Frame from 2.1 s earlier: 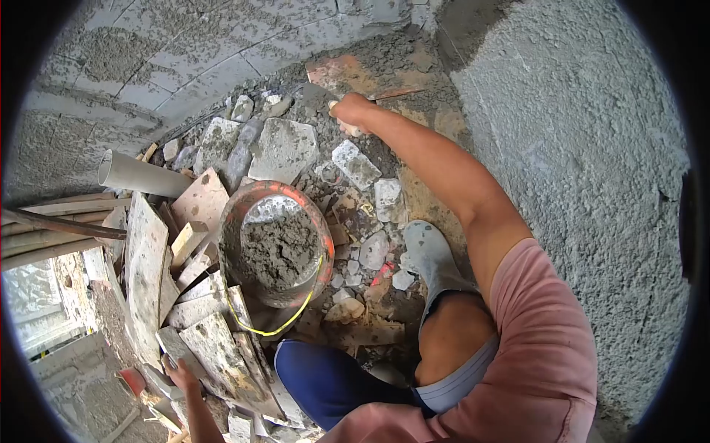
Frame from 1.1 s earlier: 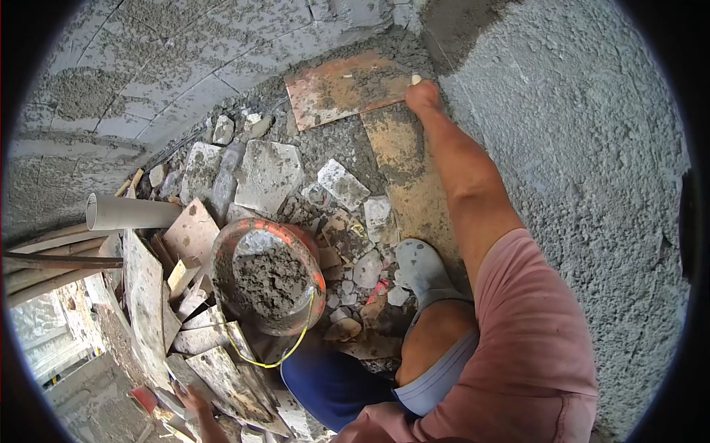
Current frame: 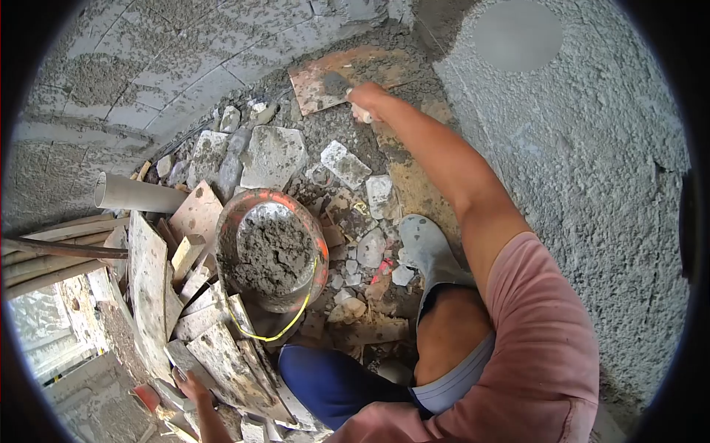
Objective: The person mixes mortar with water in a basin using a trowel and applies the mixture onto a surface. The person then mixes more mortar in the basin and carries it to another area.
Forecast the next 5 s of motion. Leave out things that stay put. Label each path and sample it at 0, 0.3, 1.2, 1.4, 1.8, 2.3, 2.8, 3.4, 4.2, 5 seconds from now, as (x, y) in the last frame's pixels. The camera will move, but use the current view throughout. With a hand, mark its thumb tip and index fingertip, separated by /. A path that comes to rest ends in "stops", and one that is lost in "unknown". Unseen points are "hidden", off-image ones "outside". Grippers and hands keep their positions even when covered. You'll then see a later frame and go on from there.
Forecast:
steel trowel with pale wooden handle: (342, 89) (405, 68) (276, 200) (319, 155) (388, 138) (439, 117) (343, 164) (385, 59) (391, 50) (252, 257)
right hand: (344, 96)/(348, 101) (398, 77)/(399, 82) (347, 209)/(331, 185) (363, 191)/(357, 169) (402, 157)/(402, 157) (441, 135)/(444, 132) (391, 192)/(387, 164) (387, 62)/(390, 64) (397, 77)/(402, 70) (250, 250)/(255, 241)

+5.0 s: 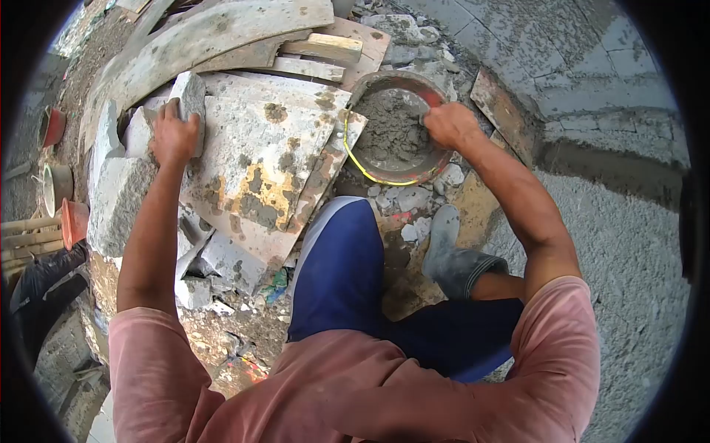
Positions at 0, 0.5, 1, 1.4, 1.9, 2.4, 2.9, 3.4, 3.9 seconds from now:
steel trowel with pale wooden handle: (423, 122) (409, 138) (422, 136) stops
left hand: (190, 116)/(173, 100) (191, 116)/(171, 101) (190, 117)/(171, 104) (193, 117)/(173, 101) (191, 115)/(178, 97) (191, 108)/(182, 87) (186, 112)/(174, 93) stops
right hand: (443, 122)/(446, 122) (425, 145)/(428, 142) (455, 259)/(455, 233) (453, 364)/(456, 347) (454, 282)/(447, 271) (505, 232)/(490, 214) (469, 248)/(458, 239) (460, 92)/(464, 109) (417, 120)/(417, 139)

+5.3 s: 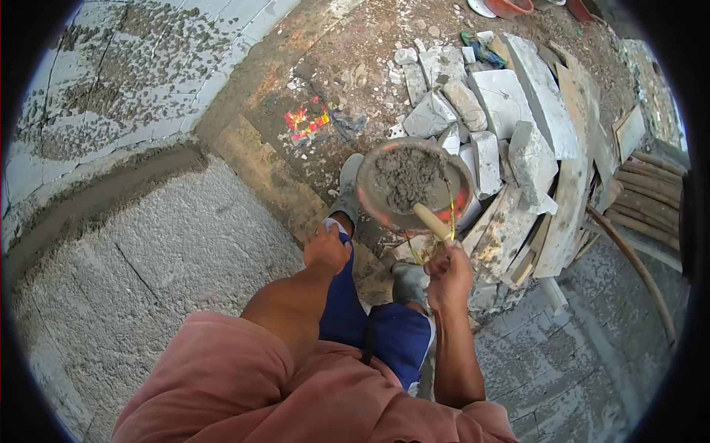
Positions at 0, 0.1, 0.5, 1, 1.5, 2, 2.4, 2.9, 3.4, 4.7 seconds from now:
steel trowel with pale wooden handle: (425, 215) (385, 161) (328, 110) (343, 125) (340, 102) (339, 113) (343, 128) (342, 127) (348, 123) (335, 117)
orange mortar bucket with yellow handle: (413, 185) (378, 140) (332, 107) (345, 116) stops
left hand: (347, 245)/(332, 226) (345, 239)/(331, 221) (338, 223)/(327, 210) (337, 222)/(328, 212) (344, 231)/(335, 220) (351, 238)/(342, 225) (356, 239)/(347, 225) (355, 243)/(347, 229) (358, 240)/(350, 226) (354, 249)/(347, 234)
right hand: (450, 242)/(447, 252) (411, 169)/(406, 176) (316, 117)/(317, 116) (346, 137)/(350, 137) (350, 103)/(353, 105) (348, 116)/(353, 119) (349, 144)/(354, 141) (346, 140)/(351, 137) (355, 120)/(349, 123) (342, 129)/(347, 127)

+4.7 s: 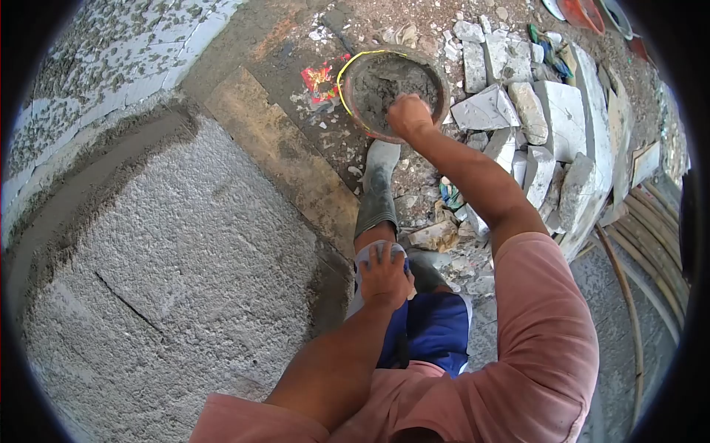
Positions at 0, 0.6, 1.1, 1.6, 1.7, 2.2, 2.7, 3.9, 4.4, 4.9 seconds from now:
steel trowel with pale wooden handle: (394, 97) (400, 100) (410, 119) (414, 106) (400, 109) (411, 76) (416, 114) (425, 105) (413, 110) (387, 104)
left hand: (409, 276)/(400, 256) (413, 271)/(405, 249) (415, 266)/(405, 245) (413, 264)/(403, 242) (412, 267)/(403, 245) (407, 271)/(398, 250) (406, 271)/(397, 249) (419, 267)/(410, 245) stops
right hand: (399, 114)/(404, 112) (408, 90)/(398, 87) (410, 128)/(413, 135) (415, 111)/(412, 117) (399, 120)/(404, 124) (408, 92)/(412, 93) (432, 145)/(438, 141) (435, 104)/(431, 103) (413, 128)/(418, 122) (391, 120)/(401, 113)

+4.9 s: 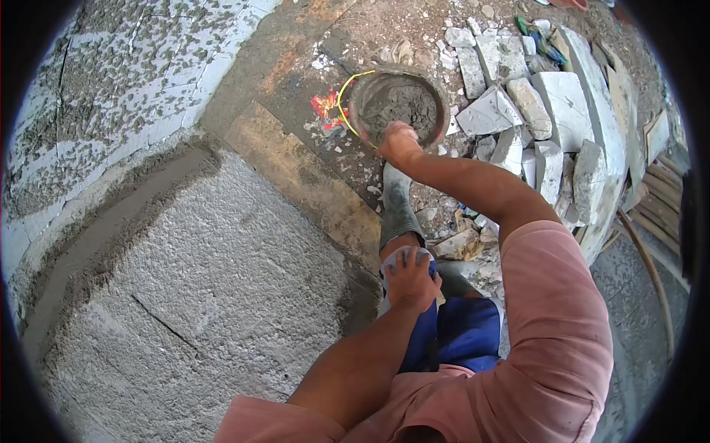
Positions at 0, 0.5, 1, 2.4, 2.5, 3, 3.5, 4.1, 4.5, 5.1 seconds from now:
steel trowel with pale wooden handle: (389, 124) (402, 126) (418, 132) (407, 115) (396, 127) (386, 101) (416, 111) (427, 124) (323, 53) (542, 139)
orange mortar bucket with yellow handle: (397, 112) (397, 112) (397, 112) (397, 112) (397, 112) (397, 112) (397, 112) (397, 112) (397, 112) (441, 142)
left hand: (435, 275)/(425, 256) (433, 276)/(424, 257) (434, 275)/(424, 256) (430, 281)/(421, 261) (429, 282)/(419, 262) (435, 280)/(426, 260) (439, 284)/(429, 265) (427, 275)/(416, 256) (423, 268)/(411, 241) (426, 278)/(416, 255)
right hand: (395, 138)/(403, 130) (400, 134)/(400, 139) (432, 158)/(433, 158) (424, 138)/(427, 135) (404, 143)/(407, 142) (399, 110)/(402, 113) (451, 169)/(457, 150) (430, 180)/(433, 169) (319, 106)/(327, 95) (496, 201)/(494, 190)

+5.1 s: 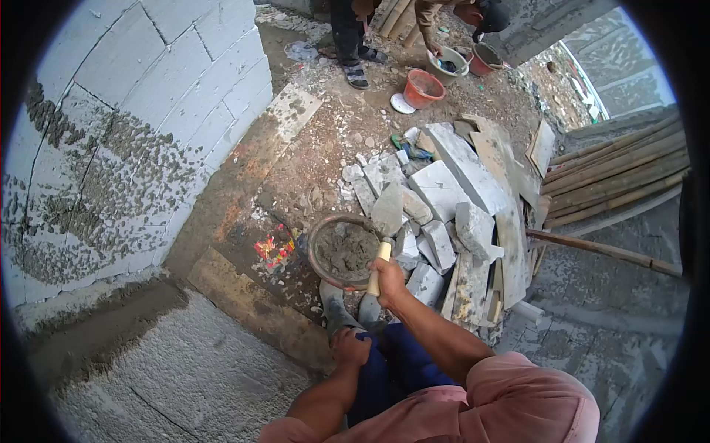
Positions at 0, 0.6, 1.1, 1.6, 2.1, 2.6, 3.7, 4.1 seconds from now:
steel trowel with pale wooden handle: (386, 224) (544, 314) (528, 393) (461, 427) (427, 385) (446, 343) (467, 264) (457, 184)
orange mortar bucket with yellow handle: (346, 251) (479, 318) (469, 364) (419, 373) (390, 339) (404, 305) (407, 233) (410, 168)
left hand: (366, 339)/(354, 329) (241, 413)/(238, 408) (215, 378)/(214, 368) (143, 260)/(144, 259) (159, 104)/(166, 102) (146, 112)/(150, 116) (306, 27)/(302, 35) (446, 8)/(444, 14)
right hand: (372, 264)/(372, 260) (520, 350)/(516, 343) (509, 391)/(504, 388) (451, 411)/(447, 409) (427, 382)/(424, 381) (442, 333)/(435, 334) (449, 229)/(438, 239) (445, 161)/(435, 167)

